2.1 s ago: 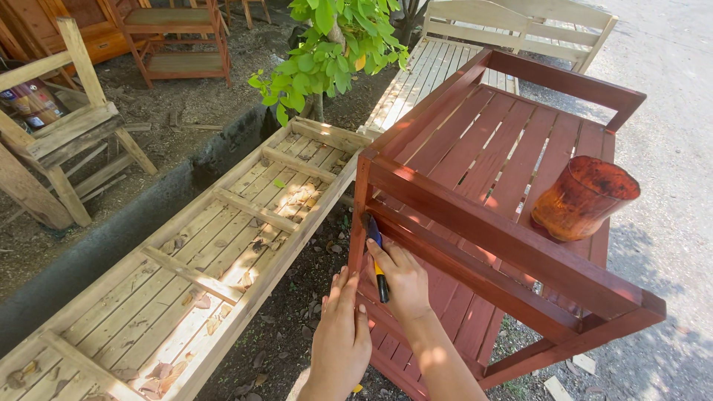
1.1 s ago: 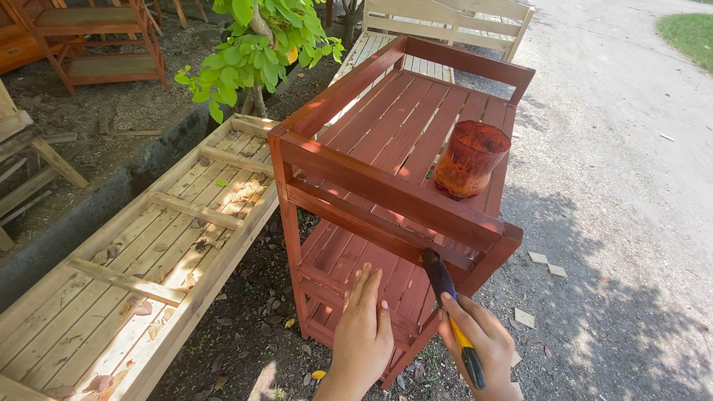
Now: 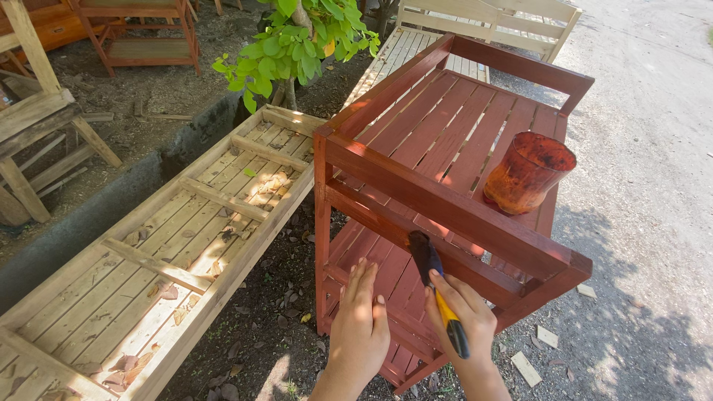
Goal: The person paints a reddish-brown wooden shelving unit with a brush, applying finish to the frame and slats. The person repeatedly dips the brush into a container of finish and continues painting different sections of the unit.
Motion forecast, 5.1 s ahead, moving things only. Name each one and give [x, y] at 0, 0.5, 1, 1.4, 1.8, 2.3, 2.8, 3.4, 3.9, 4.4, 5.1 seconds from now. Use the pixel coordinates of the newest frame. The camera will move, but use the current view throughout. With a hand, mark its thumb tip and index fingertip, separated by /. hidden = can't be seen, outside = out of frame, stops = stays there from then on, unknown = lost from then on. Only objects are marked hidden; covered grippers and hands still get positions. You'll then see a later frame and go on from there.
paintbrush with yellow and black handle: [438, 286] [342, 225] [466, 325] [458, 320] [381, 261] [491, 349] [429, 294] [345, 238] [369, 255] [438, 304] [346, 234]
left hand: [378, 296]/[370, 265] [325, 290]/[318, 261] [368, 296]/[359, 266] [374, 304]/[366, 271] [336, 301]/[330, 268] [377, 304]/[369, 272] [363, 304]/[355, 271] [324, 292]/[317, 262] [339, 294]/[334, 266] [352, 289]/[346, 261] [309, 253]/[307, 230]
right hand: [429, 289]/[435, 272] [336, 226]/[336, 208] [459, 328]/[461, 307] [457, 325]/[449, 304] [380, 266]/[376, 251] [485, 354]/[489, 332] [422, 295]/[425, 277] [340, 240]/[341, 222] [366, 259]/[365, 243] [430, 301]/[437, 283] [341, 237]/[340, 218]

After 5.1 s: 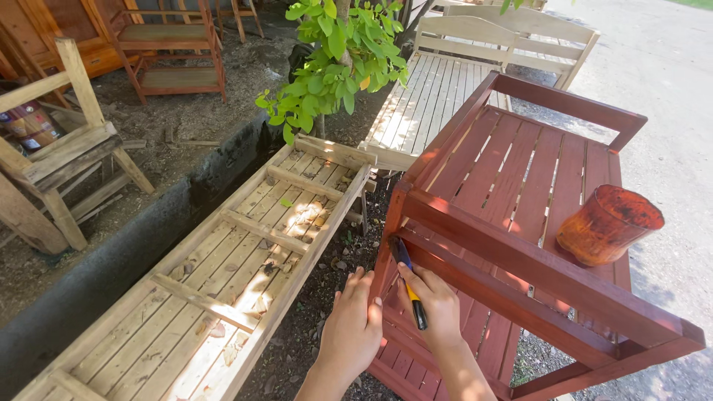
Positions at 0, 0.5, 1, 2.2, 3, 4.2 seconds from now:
paintbrush with yellow and black handle: [408, 280] [395, 295] [425, 287] [447, 295] [531, 339] [478, 300]
left hand: [372, 300]/[366, 274] [367, 280]/[365, 253] [371, 273]/[368, 247] [393, 283]/[391, 253] [442, 305]/[439, 271] [431, 304]/[427, 270]
right hand: [401, 282]/[402, 264] [388, 303]/[394, 280] [415, 295]/[423, 272] [436, 302]/[443, 280] [517, 340]/[530, 318] [468, 304]/[472, 285]

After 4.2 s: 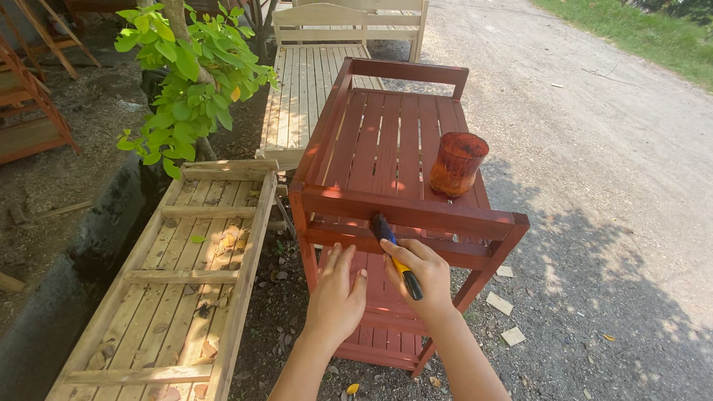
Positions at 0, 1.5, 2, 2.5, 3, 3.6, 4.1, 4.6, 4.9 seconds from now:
paintbrush with yellow and black handle: [393, 252] [405, 247] [498, 269] [543, 290] [547, 287] [532, 304] [547, 306] [535, 292] [575, 246]
left hand: [361, 271]/[350, 245] [364, 271]/[351, 245] [420, 280]/[406, 253] [450, 287]/[434, 259] [450, 292]/[434, 265] [464, 312]/[446, 283] [454, 314]/[431, 286] [445, 280]/[424, 251] [454, 249]/[433, 218]
right hand: [387, 258]/[384, 242] [400, 252]/[398, 236] [491, 271]/[495, 256] [532, 290]/[538, 275] [537, 285]/[543, 270] [521, 304]/[524, 290] [539, 305]/[545, 289] [529, 294]/[532, 278] [570, 243]/[576, 231]

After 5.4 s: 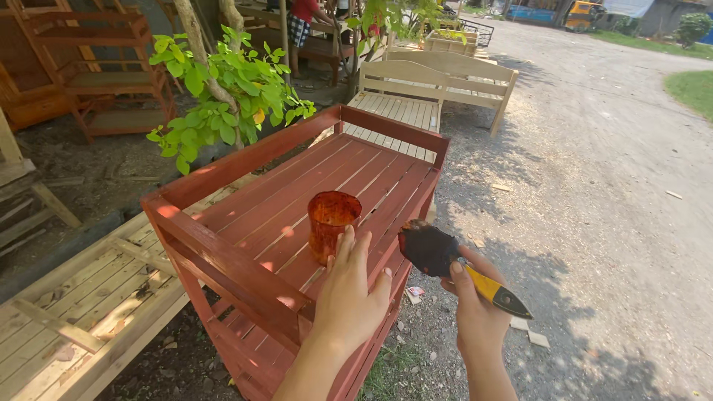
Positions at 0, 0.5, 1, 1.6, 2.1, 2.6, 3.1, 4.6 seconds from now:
paintbrush with yellow and black handle: [459, 267] [416, 221] [382, 195] [362, 181] [325, 172] [338, 151] [338, 174] [320, 178]
red-stained plastic container of finish: [333, 225] [333, 225] [333, 225] [333, 225] [314, 236] [323, 214] [334, 189] [345, 167]
left hand: [383, 273]/[362, 234] [384, 257]/[341, 227] [354, 223]/[308, 200] [345, 238]/[296, 247] [339, 249]/[269, 257] [343, 227]/[295, 227] [345, 208]/[304, 199] [321, 242]/[278, 242]
right hand: [458, 267]/[466, 251] [418, 220]/[415, 209] [384, 193]/[379, 184] [366, 178]/[354, 172] [322, 170]/[315, 169] [336, 140]/[328, 146] [339, 176]/[332, 173] [324, 173]/[315, 168]

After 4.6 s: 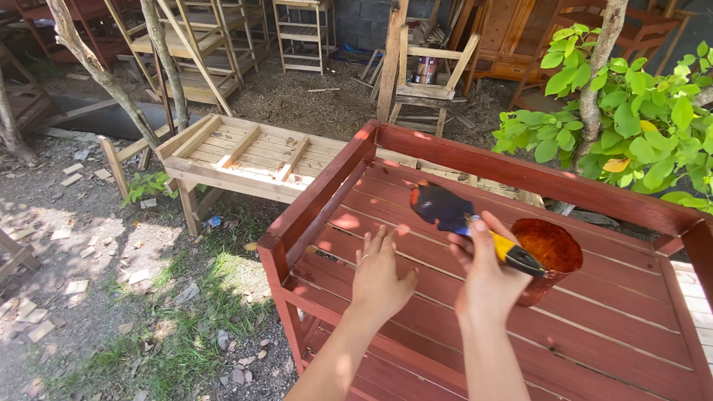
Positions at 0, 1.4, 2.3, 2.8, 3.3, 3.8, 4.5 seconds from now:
paintbrush with yellow and black handle: [472, 226] [396, 185] [398, 179] [402, 186] [400, 184] [428, 198] [674, 313]
left hand: [414, 273]/[391, 228] [369, 218]/[360, 191] [370, 223]/[363, 198] [370, 222]/[364, 196] [366, 223]/[359, 198] [395, 243]/[389, 211] [577, 341]/[581, 296]
right hand: [478, 225]/[485, 216] [401, 181]/[398, 183] [396, 173]/[401, 176] [403, 181]/[405, 183] [400, 178]/[401, 177] [428, 195]/[431, 189] [668, 308]/[672, 300]

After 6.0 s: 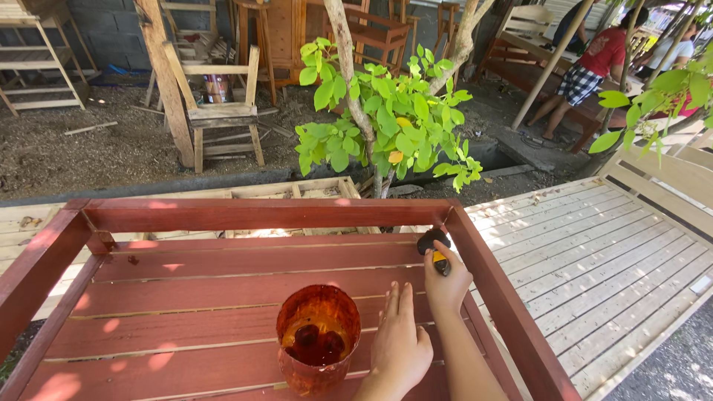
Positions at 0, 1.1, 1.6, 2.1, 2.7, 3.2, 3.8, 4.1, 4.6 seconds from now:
paintbrush with yellow and black handle: [437, 251] [431, 246] [435, 253] [425, 260] [416, 247] [413, 246] [435, 255] stops
left hand: [417, 331]/[403, 286] [417, 335]/[404, 292] [420, 343]/[407, 299] [420, 347]/[408, 303] [413, 344]/[401, 305] [414, 348]/[404, 307] [413, 344]/[401, 304] [409, 347]/[399, 307] [408, 349]/[401, 312]
right hand: [430, 251]/[437, 242] [425, 241]/[433, 237] [428, 253]/[437, 245] [431, 277]/[416, 261] [421, 261]/[410, 252] [413, 267]/[407, 253] [427, 263]/[431, 255] [421, 260]/[429, 252] [426, 250]/[432, 246]

